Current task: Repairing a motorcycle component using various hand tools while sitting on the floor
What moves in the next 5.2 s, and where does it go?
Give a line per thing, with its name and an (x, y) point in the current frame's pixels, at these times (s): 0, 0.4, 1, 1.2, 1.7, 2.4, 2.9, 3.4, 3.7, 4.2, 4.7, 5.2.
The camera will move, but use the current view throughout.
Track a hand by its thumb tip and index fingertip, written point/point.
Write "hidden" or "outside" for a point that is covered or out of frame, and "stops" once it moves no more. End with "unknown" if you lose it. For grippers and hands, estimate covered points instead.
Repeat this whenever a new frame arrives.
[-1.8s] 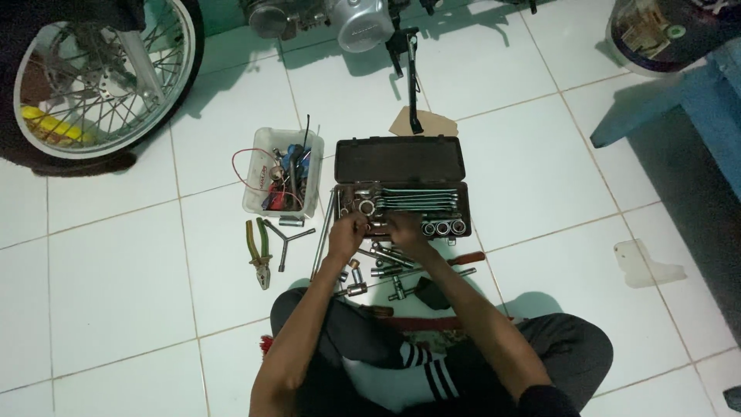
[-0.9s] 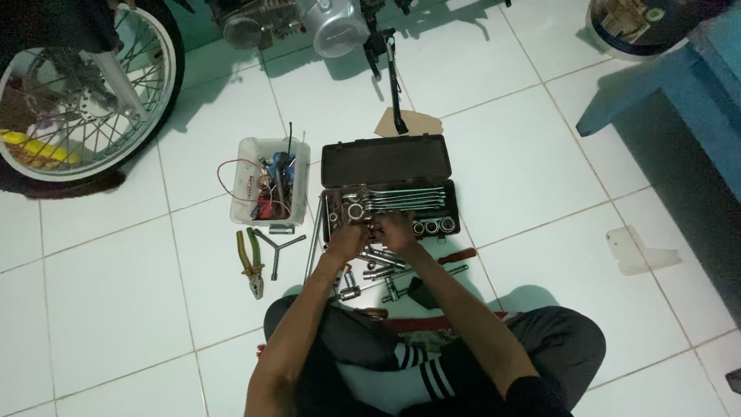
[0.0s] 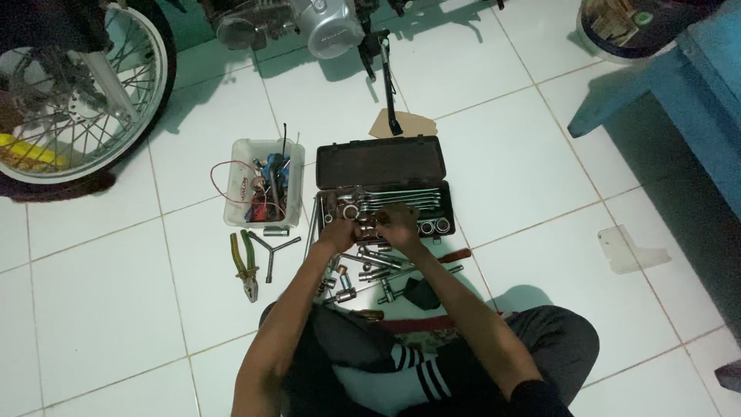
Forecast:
left hand: (357, 239)/(352, 239) (341, 222)/(339, 225) (335, 228)/(334, 225) (354, 231)/(353, 234) (352, 237)/(351, 239) (368, 236)/(369, 240) (358, 231)/(363, 229) (317, 220)/(320, 215) (315, 221)/(318, 212) stops
right hand: (370, 225)/(381, 211) (379, 217)/(386, 213) (377, 216)/(381, 211) (378, 222)/(382, 211) (377, 220)/(386, 211) (379, 229)/(388, 234) (378, 229)/(384, 229) (341, 221)/(352, 224) (331, 215)/(343, 214) (337, 214)/(339, 224) (311, 213)/(330, 227) (322, 215)/(330, 229)

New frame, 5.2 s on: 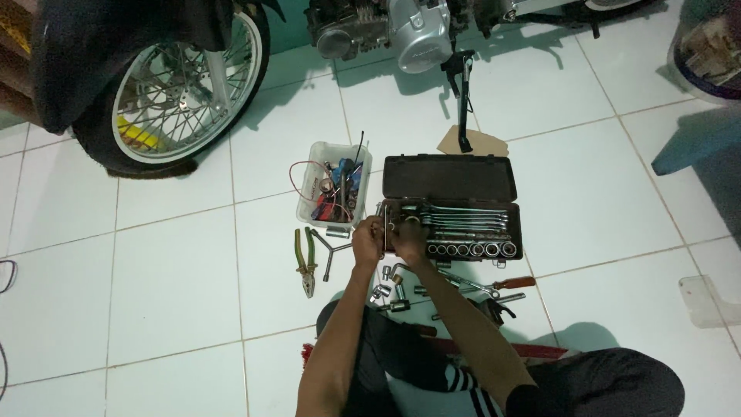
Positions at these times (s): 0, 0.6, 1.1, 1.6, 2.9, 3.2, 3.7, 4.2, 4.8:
dark gray sandpaper piece: (490, 310) (490, 310) (490, 310) (490, 310) (490, 310) (490, 310) (478, 331) (482, 336) (467, 335)
left hand: (380, 226)/(382, 221) (380, 225)/(381, 220) (378, 225)/(381, 221) (380, 227)/(382, 221) (394, 256)/(395, 252) (400, 261)/(401, 254) (409, 281)/(404, 285) (429, 301)/(430, 297) (451, 315)/(444, 295)
right hand: (387, 226)/(393, 241) (389, 226)/(389, 238) (382, 232)/(389, 239) (377, 239)/(391, 237) (446, 245)/(443, 245) (446, 255)/(443, 251) (466, 306)/(471, 289) (477, 304)/(474, 293) (462, 305)/(457, 292)

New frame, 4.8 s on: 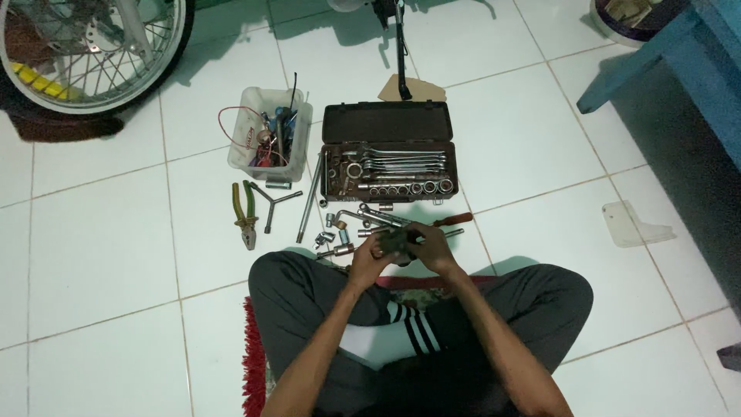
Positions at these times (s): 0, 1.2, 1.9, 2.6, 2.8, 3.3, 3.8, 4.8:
dark gray sandpaper piece: (396, 243) (425, 221) (418, 219) (415, 221) (415, 222) (409, 222) (407, 224) (404, 225)
left hand: (396, 252)/(390, 235) (361, 231)/(361, 218) (360, 220)/(358, 206) (369, 227)/(363, 213) (368, 226)/(363, 210) (370, 223)/(366, 209) (368, 226)/(369, 211) (385, 236)/(379, 219)
right hand: (406, 240)/(401, 229) (427, 222)/(431, 214) (417, 224)/(422, 212) (417, 224)/(420, 212) (417, 225)/(421, 213) (414, 226)/(416, 211) (409, 228)/(409, 211) (407, 230)/(410, 213)

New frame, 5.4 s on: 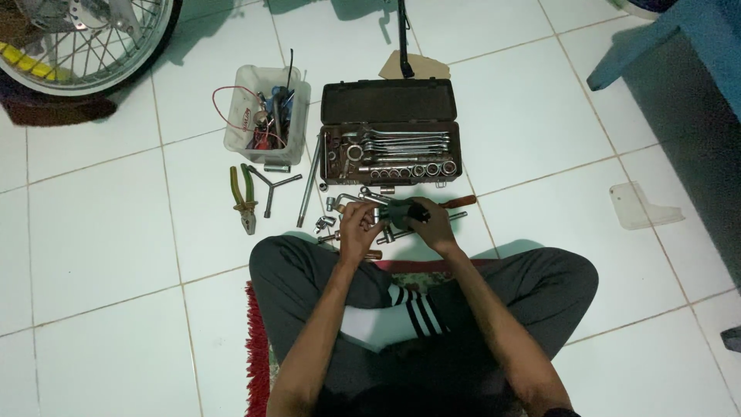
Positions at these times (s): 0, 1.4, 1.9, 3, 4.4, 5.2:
dark gray sandpaper piece: (403, 213) (430, 201) (400, 225) (407, 220) (403, 222) (399, 226)
left hand: (381, 218)/(376, 204) (373, 219)/(368, 207) (383, 227)/(380, 210) (397, 231)/(391, 215) (388, 231)/(384, 211) (381, 221)/(374, 210)
right hand: (408, 217)/(410, 199) (430, 201)/(439, 194) (401, 225)/(402, 212) (409, 225)/(410, 206) (405, 227)/(404, 210) (397, 233)/(397, 214)

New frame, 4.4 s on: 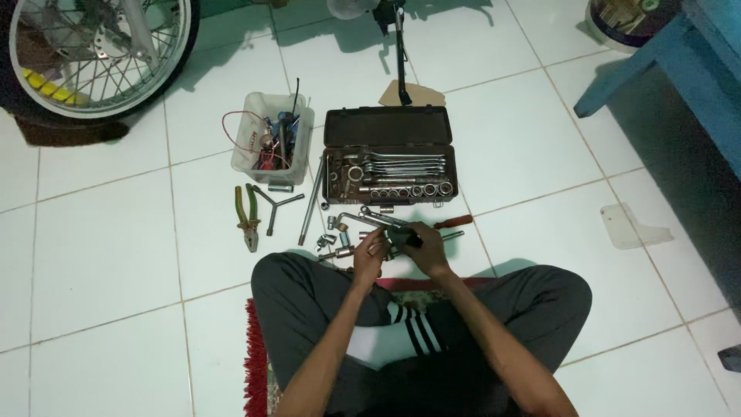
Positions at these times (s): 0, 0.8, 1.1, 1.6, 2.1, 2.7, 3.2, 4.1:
small chrome socket: (381, 237) (379, 237) (381, 238) (383, 237) (384, 233) (387, 230) (391, 222) (389, 228)
left hand: (386, 246)/(383, 228) (380, 236)/(373, 226) (387, 244)/(383, 224) (385, 243)/(383, 226) (385, 241)/(379, 225) (394, 240)/(386, 222) (393, 231)/(387, 212) (397, 237)/(390, 218)

